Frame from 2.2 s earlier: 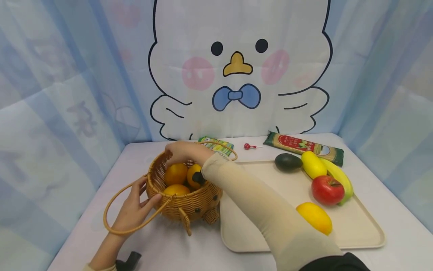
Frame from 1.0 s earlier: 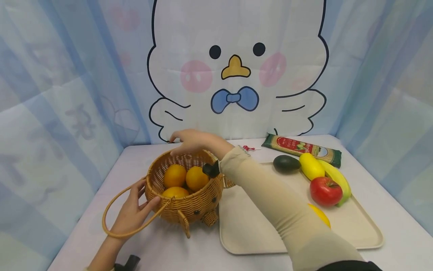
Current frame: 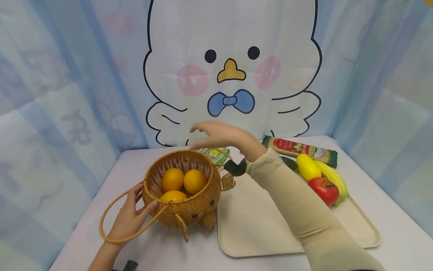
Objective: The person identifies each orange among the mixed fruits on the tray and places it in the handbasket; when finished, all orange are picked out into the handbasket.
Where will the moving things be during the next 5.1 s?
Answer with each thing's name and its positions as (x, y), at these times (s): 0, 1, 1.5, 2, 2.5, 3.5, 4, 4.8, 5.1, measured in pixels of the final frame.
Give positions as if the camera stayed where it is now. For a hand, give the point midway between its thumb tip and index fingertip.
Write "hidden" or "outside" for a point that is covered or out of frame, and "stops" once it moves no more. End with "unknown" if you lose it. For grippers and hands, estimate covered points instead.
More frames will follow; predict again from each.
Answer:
right hand: (192, 140) (226, 141) (248, 148) (260, 153) (267, 161) (289, 174) (296, 185) (296, 203) (302, 215)

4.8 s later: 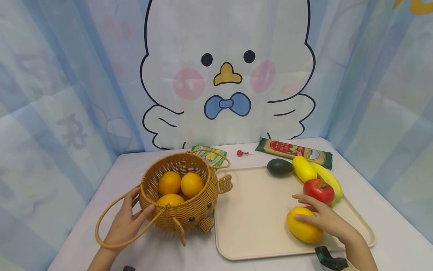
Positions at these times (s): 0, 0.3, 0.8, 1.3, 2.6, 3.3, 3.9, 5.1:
yellowish orange: (304, 225) (304, 225) (304, 227) (303, 227) (295, 210) (281, 192) (274, 184) (256, 171)
right hand: (293, 204) (298, 216) (303, 221) (302, 221) (293, 205) (280, 187) (272, 181) (255, 168)

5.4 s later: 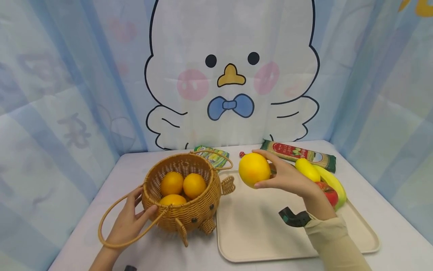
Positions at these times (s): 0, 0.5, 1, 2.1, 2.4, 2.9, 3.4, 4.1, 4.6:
yellowish orange: (254, 170) (233, 165) (225, 164) (214, 163) (207, 164) (203, 164) (201, 163) (188, 159) (180, 164)
right hand: (253, 166) (232, 162) (225, 161) (213, 161) (207, 162) (204, 161) (200, 160) (187, 156) (179, 162)

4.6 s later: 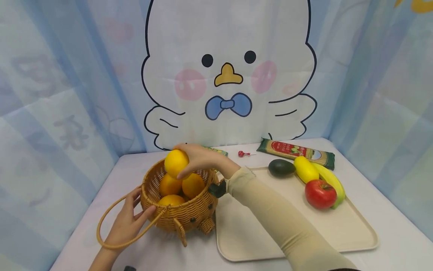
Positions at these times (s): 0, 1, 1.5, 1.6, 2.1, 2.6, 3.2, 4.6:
yellowish orange: (177, 164) (173, 166) (176, 169) (176, 169) (176, 170) (175, 177) (178, 187) (176, 185)
right hand: (177, 162) (173, 165) (177, 167) (178, 168) (178, 167) (173, 177) (172, 188) (168, 181)

